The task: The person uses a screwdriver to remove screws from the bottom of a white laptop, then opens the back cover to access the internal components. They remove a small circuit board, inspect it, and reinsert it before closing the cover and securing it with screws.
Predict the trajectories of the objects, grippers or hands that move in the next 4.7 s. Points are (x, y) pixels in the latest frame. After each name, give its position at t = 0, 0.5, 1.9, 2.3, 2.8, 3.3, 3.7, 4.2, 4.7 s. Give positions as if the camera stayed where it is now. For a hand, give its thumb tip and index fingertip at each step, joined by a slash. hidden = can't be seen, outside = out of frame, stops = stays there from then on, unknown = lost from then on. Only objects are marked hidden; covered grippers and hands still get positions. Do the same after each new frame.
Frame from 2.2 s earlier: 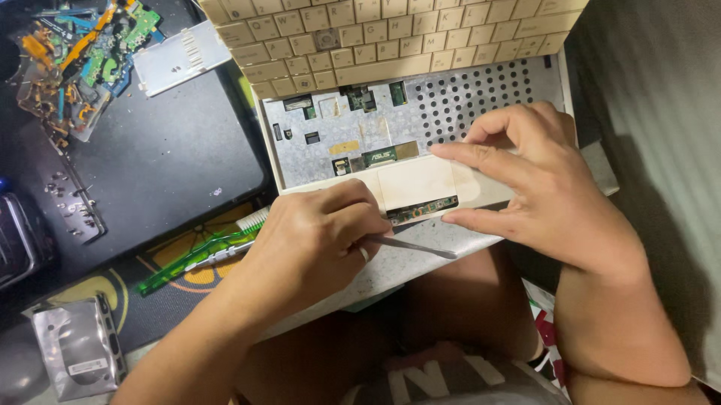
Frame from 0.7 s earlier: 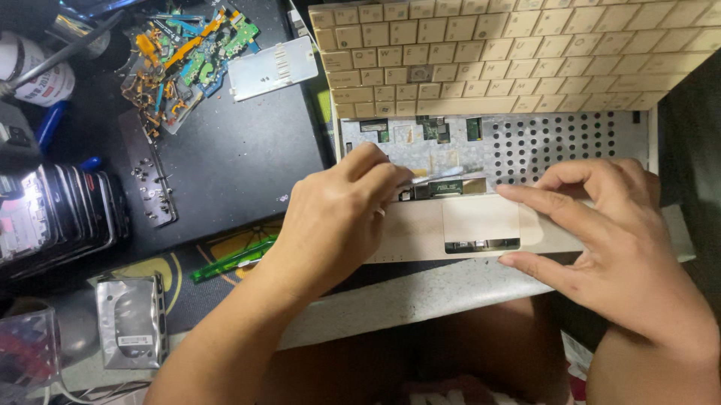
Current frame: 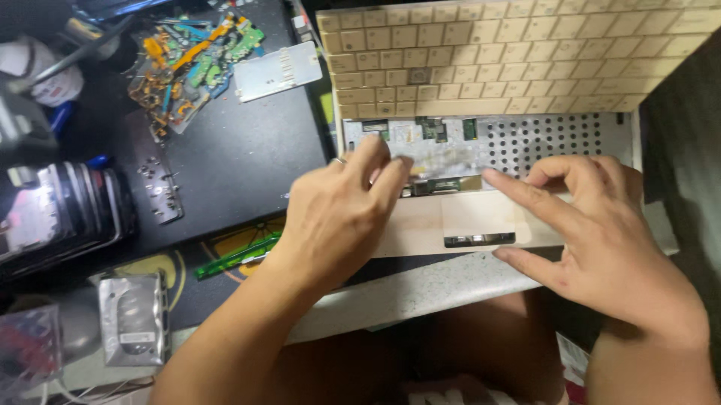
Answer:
cream laptop keyboard: (501, 58) (501, 58) (498, 77) (478, 88) (475, 86) (487, 89) (490, 82) stops
metal pry tool: (434, 174) (258, 110) (371, 102) (346, 108) (336, 103) (351, 101) (350, 89) (357, 81) (364, 70)
narrow circuit board strip: (434, 164) (277, 122) (252, 98) stops
left hand: (389, 181)/(401, 161) (245, 129)/(243, 128) (366, 120)/(358, 34) (353, 128)/(342, 42) (342, 121)/(340, 42) (353, 125)/(349, 48) (366, 131)/(354, 31) (378, 142)/(343, 37) (376, 147)/(351, 51)
right hand: (506, 257)/(495, 184) (472, 236)/(480, 172) (530, 16)/(545, 9) (525, 43)/(540, 15) (549, 17)/(548, 8) (555, 22)/(558, 18) (546, 60)/(562, 18) (546, 43)/(562, 17) (551, 33)/(562, 2)

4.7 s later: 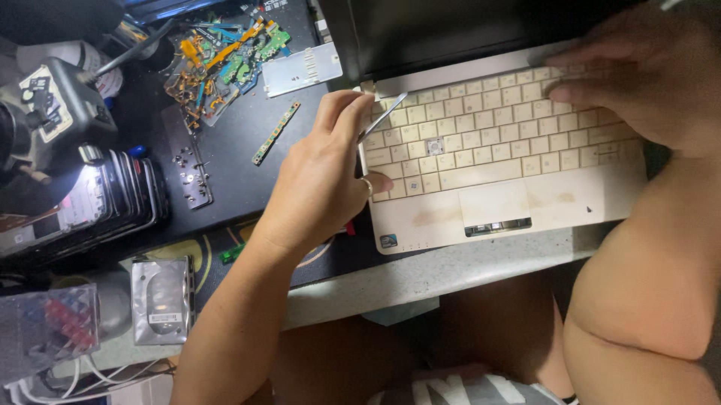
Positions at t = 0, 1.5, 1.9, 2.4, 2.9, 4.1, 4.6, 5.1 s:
cream laptop keyboard: (498, 129) (490, 129) (469, 150) stops
metal pry tool: (381, 118) (396, 139) (398, 148) (265, 125) (259, 122) (491, 273) (462, 238) (472, 255)
narrow circuit board strip: (276, 133) (276, 133) (276, 133) (274, 133) (272, 134) (474, 244) stops
left hand: (388, 187)/(370, 101) (388, 213)/(411, 92) (388, 213)/(392, 93) (303, 119)/(282, 112) (252, 145)/(232, 147) (455, 259)/(457, 250) (422, 238)/(427, 227) (450, 259)/(434, 245)
right hand: (553, 87)/(564, 58) (475, 143)/(464, 89) (518, 141)/(555, 84) (457, 182)/(428, 156) (550, 76)/(539, 86) (671, 45)/(626, 115) (650, 56)/(620, 116) (631, 54)/(612, 110)

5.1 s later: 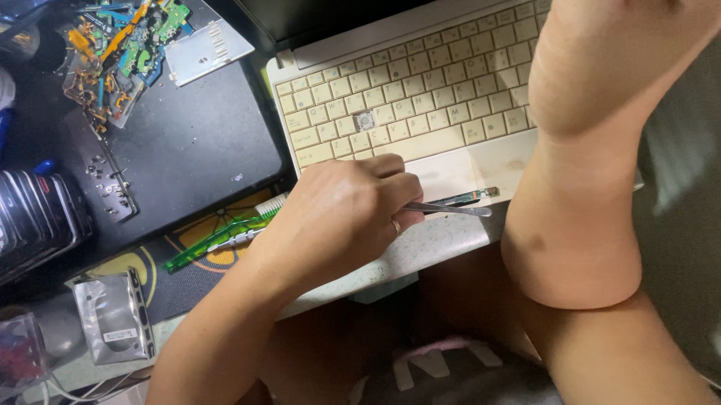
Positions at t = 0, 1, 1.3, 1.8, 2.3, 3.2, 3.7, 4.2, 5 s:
metal pry tool: (442, 209) (396, 184) (391, 176) (366, 134) (355, 134) (363, 144) (457, 299) (196, 102) (230, 42)
narrow circuit board strip: (453, 201) (401, 185) (403, 185) (409, 189) (396, 174) (402, 185) hidden hidden hidden
left hand: (419, 217)/(400, 204) (360, 193)/(350, 185) (367, 205)/(364, 192) (360, 181)/(378, 147) (343, 164)/(345, 142) (340, 170)/(343, 156) (426, 269)/(411, 266) (167, 124)/(178, 116) (206, 53)/(207, 54)
right hand: outside/(585, 19) outside/(576, 11) outside/(558, 13) outside/(521, 17) outside outside outside (415, 7)/outside (405, 4)/outside

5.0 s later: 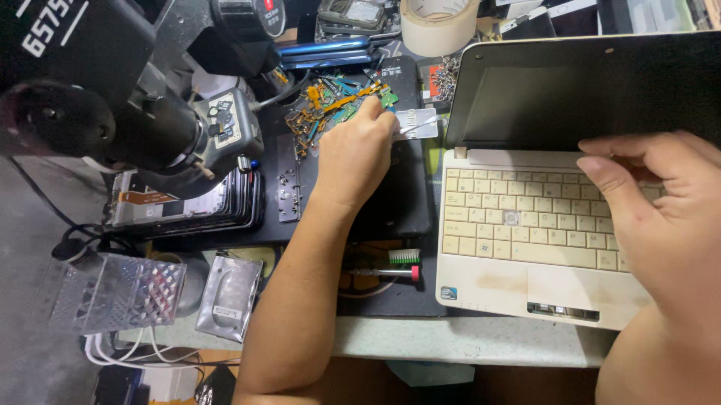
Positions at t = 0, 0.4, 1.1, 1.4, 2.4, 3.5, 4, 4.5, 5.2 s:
metal pry tool: (408, 129) (410, 131) (377, 144) (362, 144) (373, 142) (479, 221) (467, 205) (420, 207) (457, 200)
narrow circuit board strip: hidden hidden (374, 166) (371, 168) (372, 168) (385, 181) stops
left hand: (388, 131)/(387, 131) (386, 129)/(386, 126) (365, 160)/(360, 156) (359, 158)/(353, 156) (358, 159)/(351, 158) (463, 208)/(476, 187) (448, 215)/(464, 190) (440, 213)/(435, 205) (461, 191)/(469, 175)
right hand: (582, 157)/(596, 150) (579, 161)/(593, 148) (579, 160)/(591, 157) (574, 163)/(584, 157) (529, 218)/(534, 186) (443, 305)/(444, 271) (447, 290)/(445, 274) (441, 293)/(446, 281) (450, 302)/(435, 256)

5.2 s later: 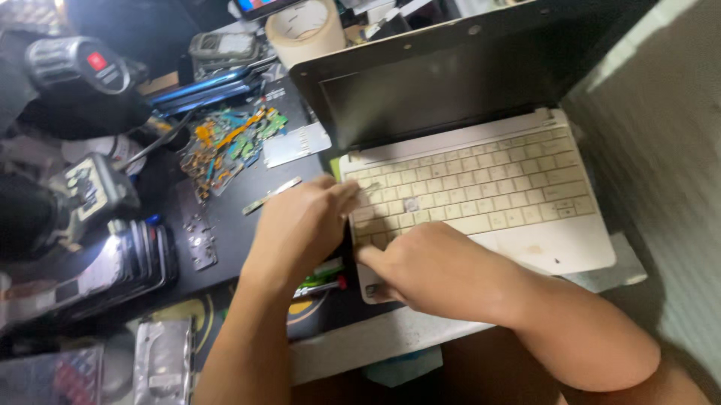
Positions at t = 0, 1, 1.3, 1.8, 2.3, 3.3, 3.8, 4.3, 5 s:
white ASUS laptop: (460, 163) (460, 163) (460, 163) (460, 163) (460, 163) (460, 163) hidden hidden (484, 196)
metal pry tool: (358, 197) (256, 169) (280, 139) (261, 163) (329, 182) (342, 194) (280, 187) (247, 168) (271, 150)
left hand: (360, 187)/(362, 171) (277, 155)/(269, 160) (287, 153)/(279, 158) (264, 160)/(270, 160) (336, 171)/(334, 178) (353, 189)/(350, 196) (299, 185)/(315, 197) (258, 182)/(280, 190) (291, 177)/(297, 194)
right hand: (387, 292)/(363, 254) (427, 182)/(426, 177) (479, 126)/(480, 126) (405, 210)/(406, 165) (406, 209)/(411, 180) (504, 181)/(496, 168) unknown

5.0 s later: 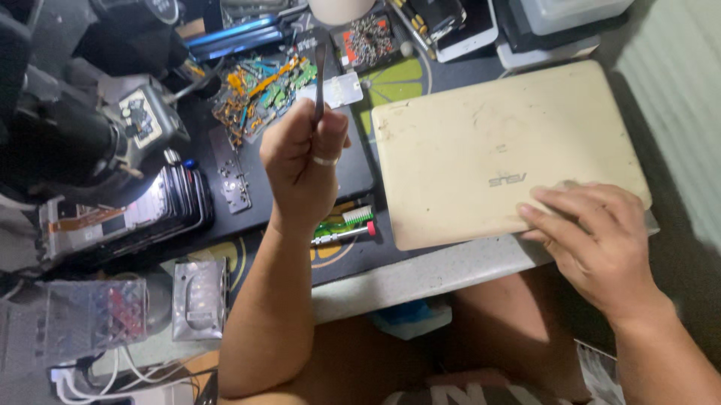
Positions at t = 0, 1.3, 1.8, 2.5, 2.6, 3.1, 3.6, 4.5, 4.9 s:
white ASUS laptop: (509, 155) (513, 154) (480, 70) (492, 42) (490, 39) (493, 51) (526, 39) (503, 160) (495, 153)
metal pry tool: (319, 90) (393, 123) (326, 103) (379, 94) (383, 93) (366, 94) (408, 187) (390, 113) (409, 119)
left hand: (338, 117)/(338, 138) (384, 146)/(374, 136) (366, 122)/(350, 79) (360, 125)/(369, 103) (361, 128)/(369, 106) (356, 108)/(344, 108) (438, 179)/(403, 86) (395, 126)/(395, 107) (376, 143)/(397, 110)
right hand: (528, 233)/(527, 210) (536, 204)/(521, 179) (525, 46)/(538, 19) outside outside (489, 54)/outside outside (521, 205)/(515, 189) (524, 207)/(487, 221)

